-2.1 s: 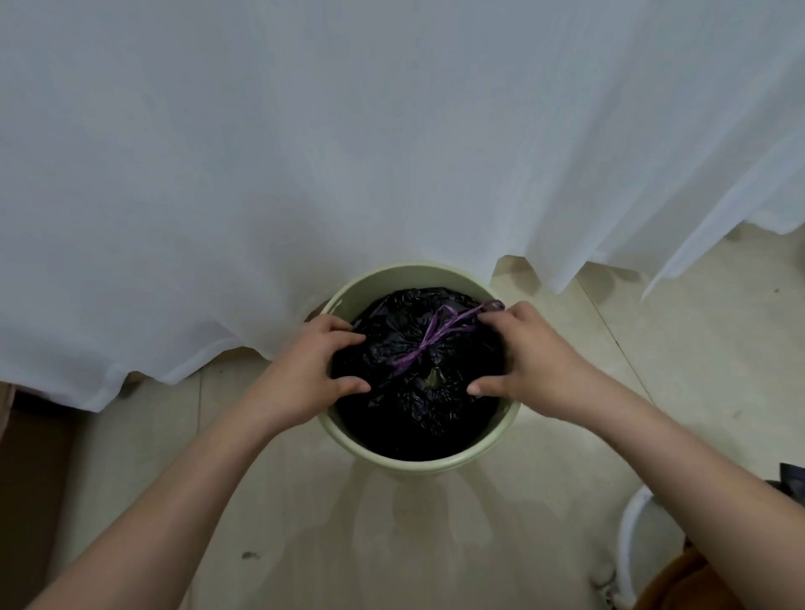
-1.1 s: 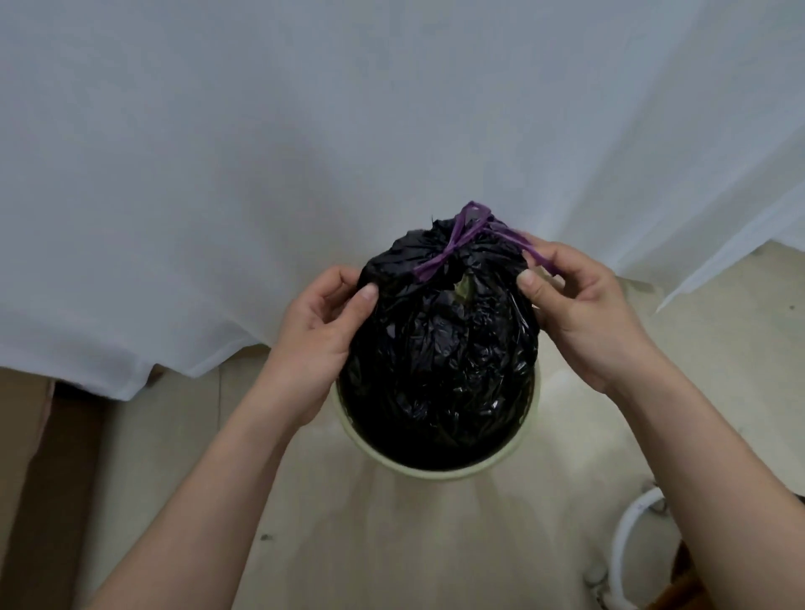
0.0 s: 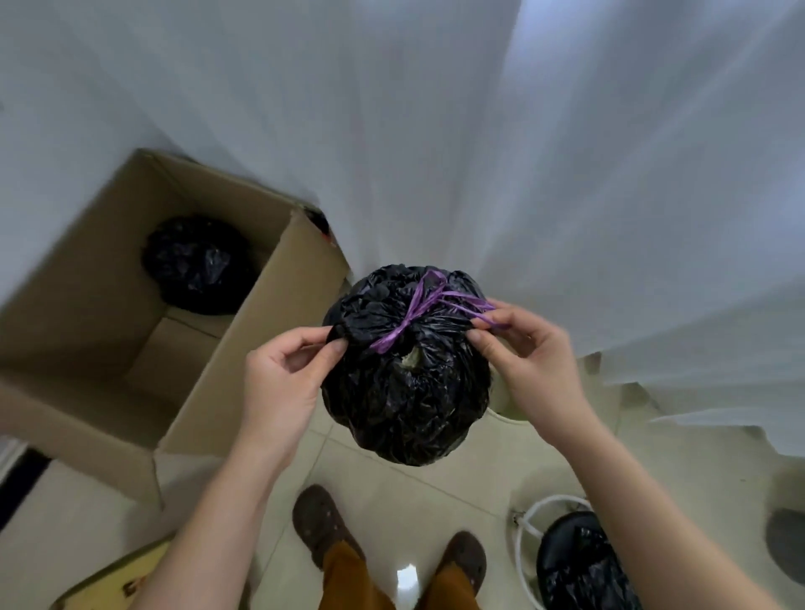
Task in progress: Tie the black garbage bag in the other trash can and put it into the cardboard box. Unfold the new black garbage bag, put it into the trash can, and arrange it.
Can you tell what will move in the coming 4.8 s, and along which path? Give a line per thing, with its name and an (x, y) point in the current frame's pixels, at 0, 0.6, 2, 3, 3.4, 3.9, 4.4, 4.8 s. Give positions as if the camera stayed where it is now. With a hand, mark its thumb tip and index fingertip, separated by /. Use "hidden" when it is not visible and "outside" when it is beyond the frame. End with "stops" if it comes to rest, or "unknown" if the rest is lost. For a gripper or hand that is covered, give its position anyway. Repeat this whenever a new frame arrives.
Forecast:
tied black garbage bag with purple drawstring: (407, 362) (149, 346) (150, 340) (150, 340) hidden hidden hidden hidden
new empty black garbage bag: (599, 576) (599, 576) (599, 576) (599, 576) (599, 576) (638, 585) (678, 599) (671, 584)
left hand: (343, 343)/(343, 331) outside (107, 316)/(67, 295) (365, 410)/(374, 359) (512, 505)/(535, 457) (592, 584)/(615, 547) outside/(667, 587) (617, 583)/(643, 590)
right hand: (464, 337)/(472, 328) (116, 297)/(92, 291) (168, 297)/(136, 259) (414, 433)/(451, 400) (567, 562)/(619, 549) (595, 603)/(615, 587) outside outside/(690, 592)

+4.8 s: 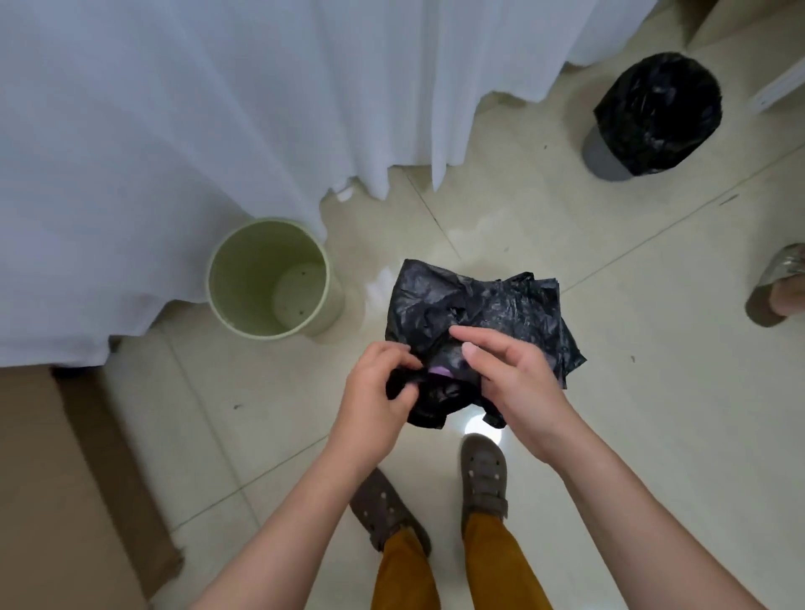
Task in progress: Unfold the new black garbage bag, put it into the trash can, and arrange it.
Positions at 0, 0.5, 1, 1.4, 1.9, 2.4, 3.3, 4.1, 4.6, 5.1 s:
new empty black garbage bag: (438, 337) (359, 381) (310, 391) (329, 444) (344, 442) (347, 440) (327, 443) (236, 394) (219, 307) (212, 225)
left hand: (410, 384)/(422, 370) (330, 401)/(345, 394) (263, 438)/(261, 437) (338, 482)/(340, 463) (263, 453)/(281, 443) (285, 452)/(290, 458) (220, 474)/(225, 441) (158, 442)/(142, 393) (129, 315)/(129, 306) (133, 230)/(133, 211)
right hand: (462, 350)/(449, 328) (361, 403)/(357, 380) (407, 380)/(459, 325) (304, 461)/(352, 358) (386, 418)/(436, 351) (407, 400)/(425, 370) (389, 412)/(417, 374) (302, 375)/(290, 329) (268, 254)/(265, 253) (266, 181)/(239, 164)

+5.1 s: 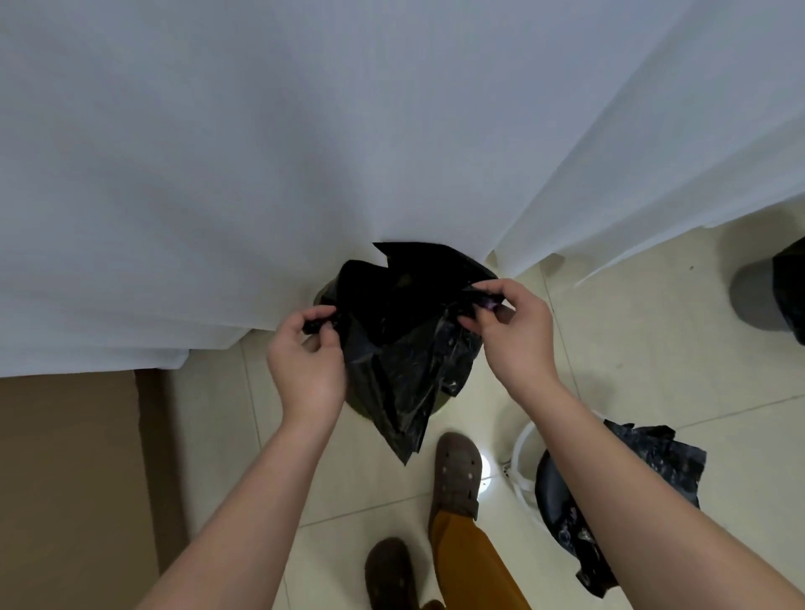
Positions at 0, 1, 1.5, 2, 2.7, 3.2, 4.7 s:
new empty black garbage bag: (402, 337) (358, 367) (382, 375) (401, 371) (396, 365) (397, 359) (401, 344)
left hand: (322, 327)/(333, 310) (286, 359)/(285, 337) (321, 364)/(325, 341) (339, 376)/(333, 350) (346, 377)/(360, 358) (350, 374)/(357, 352) (373, 328)/(369, 294)
right hand: (480, 310)/(470, 293) (425, 398)/(416, 386) (453, 398)/(446, 390) (472, 387)/(468, 370) (469, 389)/(461, 367) (441, 366)/(436, 351) (428, 335)/(450, 302)

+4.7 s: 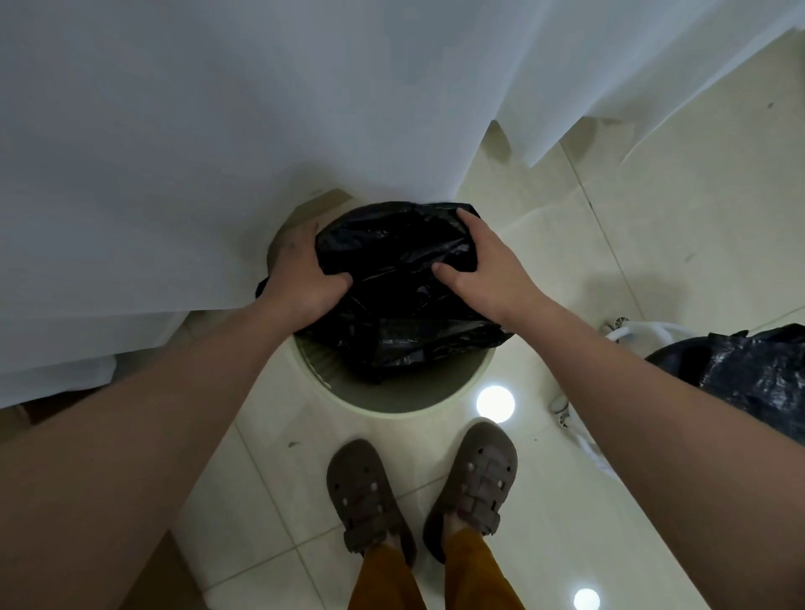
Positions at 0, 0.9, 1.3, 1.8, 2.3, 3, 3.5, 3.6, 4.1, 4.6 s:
new empty black garbage bag: (396, 287) (393, 311) (395, 313) (394, 306) (396, 307) (395, 308) (393, 307) (392, 310) (385, 303) (385, 303)
left hand: (348, 272)/(331, 221) (362, 405)/(317, 370) (336, 415)/(332, 402) (288, 391)/(290, 370) (311, 352)/(293, 295) (314, 330)/(321, 306) (373, 359)/(339, 315) (378, 378)/(336, 315) (344, 361)/(300, 310) (460, 402)/(413, 317)
right hand: (434, 263)/(458, 206) (451, 388)/(503, 332) (465, 408)/(481, 375) (493, 383)/(506, 342) (475, 343)/(486, 279) (472, 324)/(456, 309) (429, 341)/(449, 306) (423, 366)/(450, 304) (448, 373)/(501, 294) (555, 458)/(656, 361)

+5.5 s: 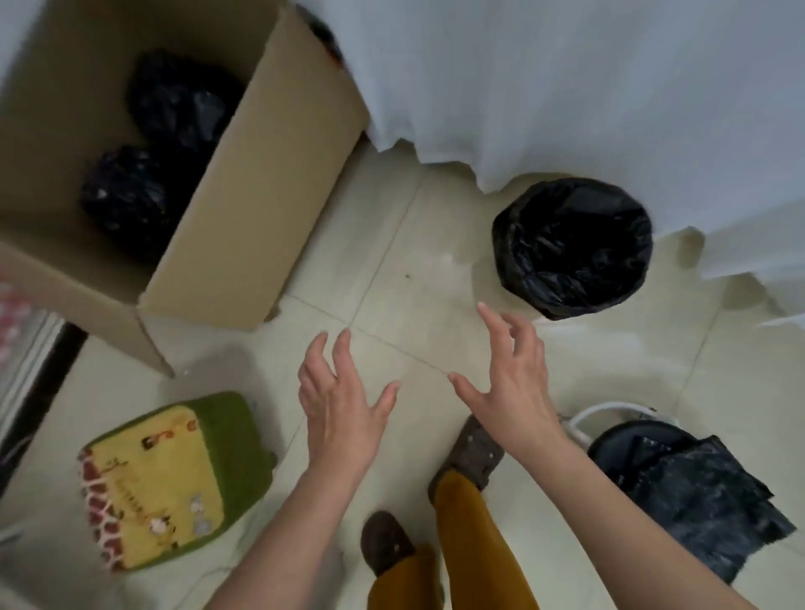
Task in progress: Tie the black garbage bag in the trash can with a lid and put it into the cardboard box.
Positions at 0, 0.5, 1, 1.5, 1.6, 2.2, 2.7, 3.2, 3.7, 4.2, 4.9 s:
left hand: (395, 378)/(344, 330) outside outside outside outside outside outside outside outside outside outside
right hand: (451, 373)/(481, 305) (264, 585)/(245, 529) outside outside outside outside/(314, 604) outside outside outside outside outside

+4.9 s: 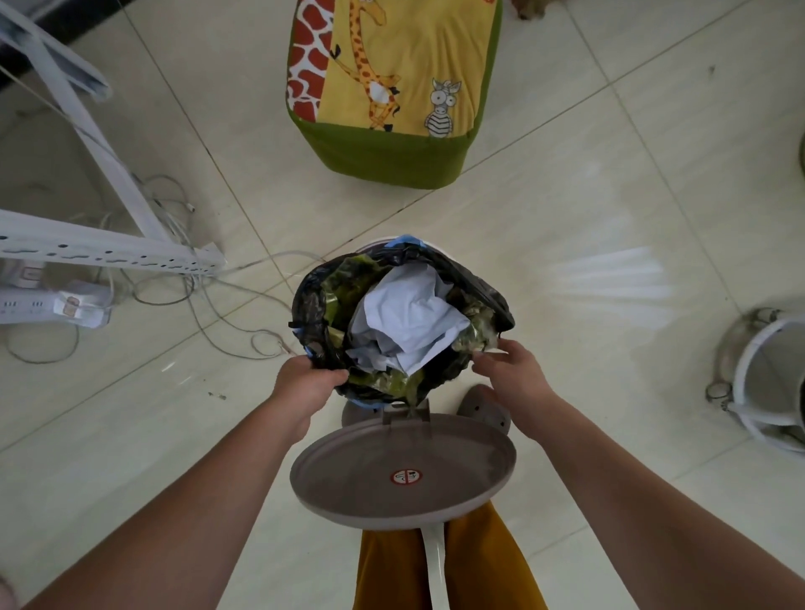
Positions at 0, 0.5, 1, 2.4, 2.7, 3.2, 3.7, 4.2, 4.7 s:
black garbage bag with blue drawstring, holding paper and scraps: (402, 322) (392, 304) (403, 317) (408, 327) (408, 329) (409, 319) (406, 309) (409, 308) (422, 301)
left hand: (346, 372)/(338, 362) (315, 345)/(324, 332) (317, 284)/(325, 279) (340, 319)/(320, 318) (328, 339)/(327, 350) (308, 301)/(307, 307) (303, 316)/(302, 334) (314, 317)/(314, 326) (342, 332)/(342, 329)
right hand: (474, 355)/(485, 344) (506, 334)/(501, 336) (492, 304)/(480, 300) (508, 344)/(525, 322) (476, 354)/(480, 363) (500, 332)/(493, 345) (496, 320)/(493, 335) (478, 321)/(478, 335) (359, 325)/(359, 317)

